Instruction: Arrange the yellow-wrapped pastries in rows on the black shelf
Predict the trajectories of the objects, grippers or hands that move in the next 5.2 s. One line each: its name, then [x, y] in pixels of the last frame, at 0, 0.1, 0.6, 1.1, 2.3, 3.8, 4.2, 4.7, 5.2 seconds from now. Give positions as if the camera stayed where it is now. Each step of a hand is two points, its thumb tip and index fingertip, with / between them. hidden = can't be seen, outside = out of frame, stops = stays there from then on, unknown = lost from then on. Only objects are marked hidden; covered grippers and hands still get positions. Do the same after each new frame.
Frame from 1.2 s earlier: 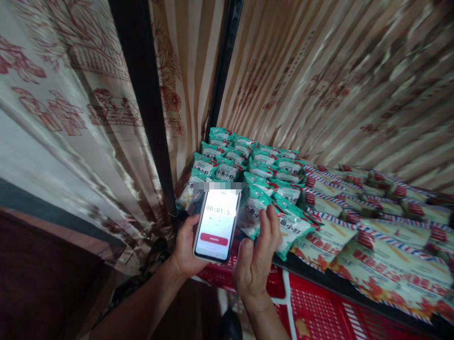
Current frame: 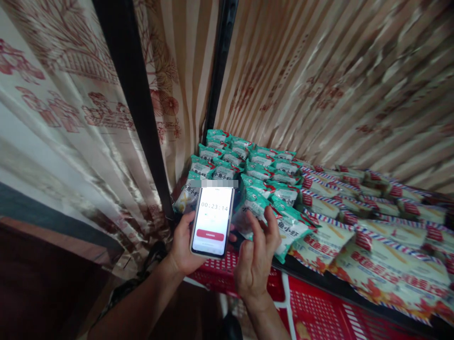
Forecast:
left hand: [197, 212]/[224, 211] [197, 211]/[224, 211] [199, 208]/[224, 208] [198, 207]/[220, 202] [194, 209]/[216, 202] [201, 210]/[225, 206] stops
right hand: [248, 241]/[249, 213] [247, 241]/[248, 213] [247, 238]/[243, 211] [245, 235]/[238, 210] [243, 253]/[227, 227] [267, 248]/[247, 221] [268, 244]/[247, 219] [267, 238]/[247, 215] [268, 241]/[247, 218]

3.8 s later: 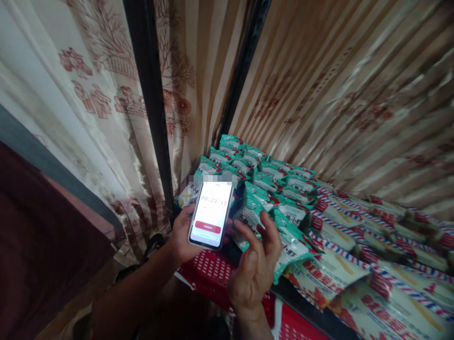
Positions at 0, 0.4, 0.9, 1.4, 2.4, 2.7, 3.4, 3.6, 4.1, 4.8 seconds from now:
smartphone: [211, 213] [212, 213] [213, 214] [212, 215] [207, 216] [202, 222] [192, 263] [190, 272] [189, 264] [187, 299]
left hand: [197, 206]/[221, 207] [198, 206]/[221, 207] [200, 206]/[221, 206] [199, 206]/[222, 207] [195, 208]/[216, 208] [191, 213]/[213, 214] [182, 250]/[198, 253] [179, 259]/[196, 263] [179, 253]/[195, 254] [182, 281]/[200, 288]
right hand: [250, 252]/[237, 224] [251, 249]/[238, 222] [252, 243]/[238, 218] [252, 246]/[237, 221] [243, 244]/[232, 219] [234, 245]/[225, 221] [235, 297]/[223, 256] [236, 310]/[221, 264] [231, 293]/[219, 253] [237, 285]/[223, 246]

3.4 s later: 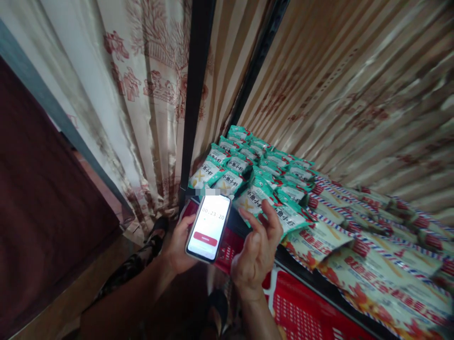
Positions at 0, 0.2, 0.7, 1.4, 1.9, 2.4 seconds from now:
smartphone: [209, 227] [208, 233] [206, 228] [203, 257] [204, 247] [206, 237]
left hand: [200, 216]/[214, 219] [198, 223]/[213, 227] [197, 219]/[211, 221] [198, 243]/[213, 250] [200, 237]/[212, 240] [204, 229]/[212, 232]
right hand: [254, 236]/[242, 213] [255, 242]/[241, 217] [251, 233]/[239, 210] [256, 227]/[242, 205] [269, 231]/[255, 208] [281, 229]/[264, 207]

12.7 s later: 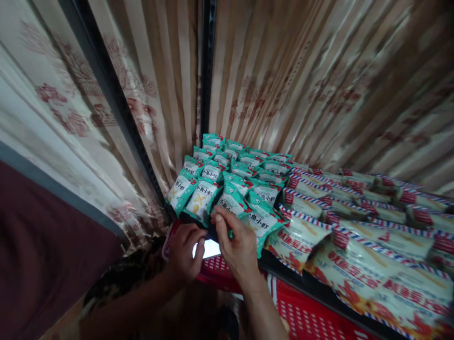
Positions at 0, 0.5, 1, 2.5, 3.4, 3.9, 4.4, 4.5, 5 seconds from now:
left hand: [202, 241]/[207, 236] [187, 206]/[189, 191] [197, 209]/[191, 190] [216, 230]/[228, 220] unknown
right hand: [218, 220]/[214, 209] [199, 223]/[195, 211] [226, 214]/[230, 200] [253, 221]/[260, 202] [369, 328]/[362, 302] outside/[433, 327] [419, 338]/[401, 304] [410, 329]/[396, 296] [429, 271]/[404, 248]

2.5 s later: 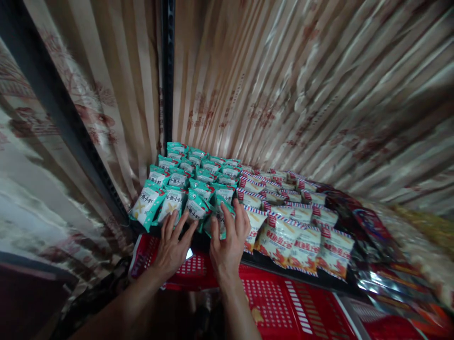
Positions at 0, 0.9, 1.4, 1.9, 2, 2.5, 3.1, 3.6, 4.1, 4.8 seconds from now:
right hand: [217, 221]/[221, 204] [288, 275]/[284, 260] [320, 278]/[313, 262] [309, 270]/[301, 253] [305, 267]/[299, 249] [310, 229]/[300, 218] [290, 208]/[283, 205] [259, 234]/[250, 223] [257, 235]/[249, 223] [287, 261]/[284, 243]

